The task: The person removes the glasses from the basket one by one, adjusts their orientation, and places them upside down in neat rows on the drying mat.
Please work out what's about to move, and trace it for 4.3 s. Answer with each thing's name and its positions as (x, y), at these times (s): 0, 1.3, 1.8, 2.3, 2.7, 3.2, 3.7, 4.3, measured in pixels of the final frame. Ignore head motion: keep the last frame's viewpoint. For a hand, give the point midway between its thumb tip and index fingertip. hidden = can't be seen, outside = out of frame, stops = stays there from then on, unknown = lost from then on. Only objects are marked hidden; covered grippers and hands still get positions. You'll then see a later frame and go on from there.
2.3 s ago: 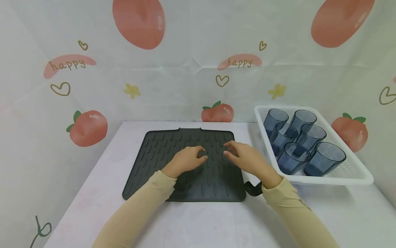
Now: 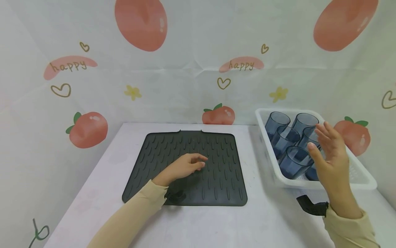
right hand: (317, 133) (339, 141) (348, 142) (348, 142) (347, 142) (342, 145) (334, 145) (331, 148)

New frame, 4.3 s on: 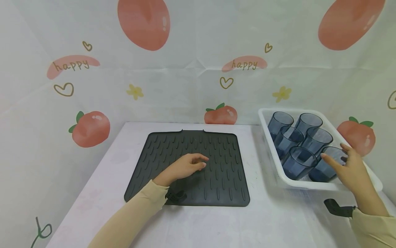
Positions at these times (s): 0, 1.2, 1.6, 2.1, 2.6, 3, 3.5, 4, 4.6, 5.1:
blue translucent drinking glass: (329, 165) (329, 165) (328, 165) (328, 164) (333, 160) (338, 157) (344, 153) (350, 146) (347, 130) (319, 128)
right hand: (335, 148) (331, 152) (332, 152) (332, 152) (340, 149) (345, 145) (354, 140) (362, 134) (365, 117) (335, 117)

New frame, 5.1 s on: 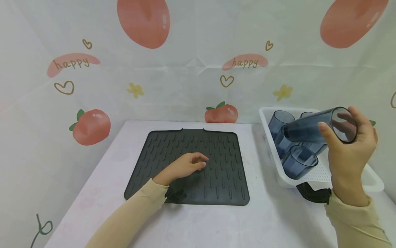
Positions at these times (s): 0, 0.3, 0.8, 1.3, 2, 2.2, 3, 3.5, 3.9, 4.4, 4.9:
blue translucent drinking glass: (319, 127) (309, 127) (296, 132) (277, 139) (256, 151) (251, 155) (239, 160) (237, 158) (237, 158) (236, 159) (232, 158)
left hand: (206, 163) (206, 164) (206, 164) (207, 164) (208, 164) (209, 164) (223, 167) (226, 167) (226, 167) (225, 167) (221, 164)
right hand: (336, 115) (326, 116) (310, 122) (287, 130) (262, 142) (256, 146) (243, 150) stops

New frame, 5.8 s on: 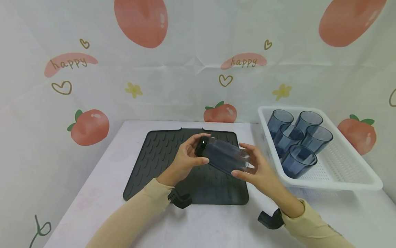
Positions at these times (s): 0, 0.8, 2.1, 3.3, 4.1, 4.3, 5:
blue translucent drinking glass: (223, 155) (210, 154) (193, 141) (173, 128) (166, 124) (164, 124) (160, 128)
left hand: (208, 148) (201, 141) (186, 127) (168, 117) (162, 113) (160, 113) (156, 118)
right hand: (235, 158) (231, 181) (231, 186) stops

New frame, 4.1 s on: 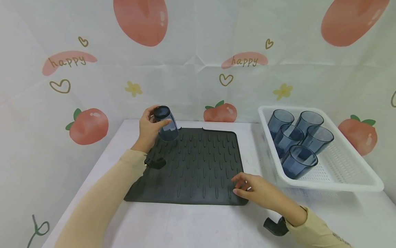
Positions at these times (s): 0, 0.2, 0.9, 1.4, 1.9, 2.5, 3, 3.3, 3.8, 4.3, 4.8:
blue translucent drinking glass: (166, 123) (164, 123) (160, 128) (161, 131) stops
left hand: (162, 112) (160, 113) (155, 118) stops

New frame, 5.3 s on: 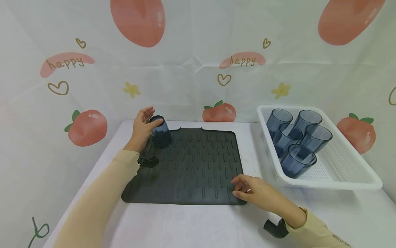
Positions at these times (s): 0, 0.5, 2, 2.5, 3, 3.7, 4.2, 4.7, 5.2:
left hand: (155, 113) (160, 110) (208, 183) (209, 191) (209, 192) unknown
right hand: (230, 191) (230, 190) (229, 190) (229, 189) (234, 182) (257, 161) (285, 148) (303, 142) (306, 142)

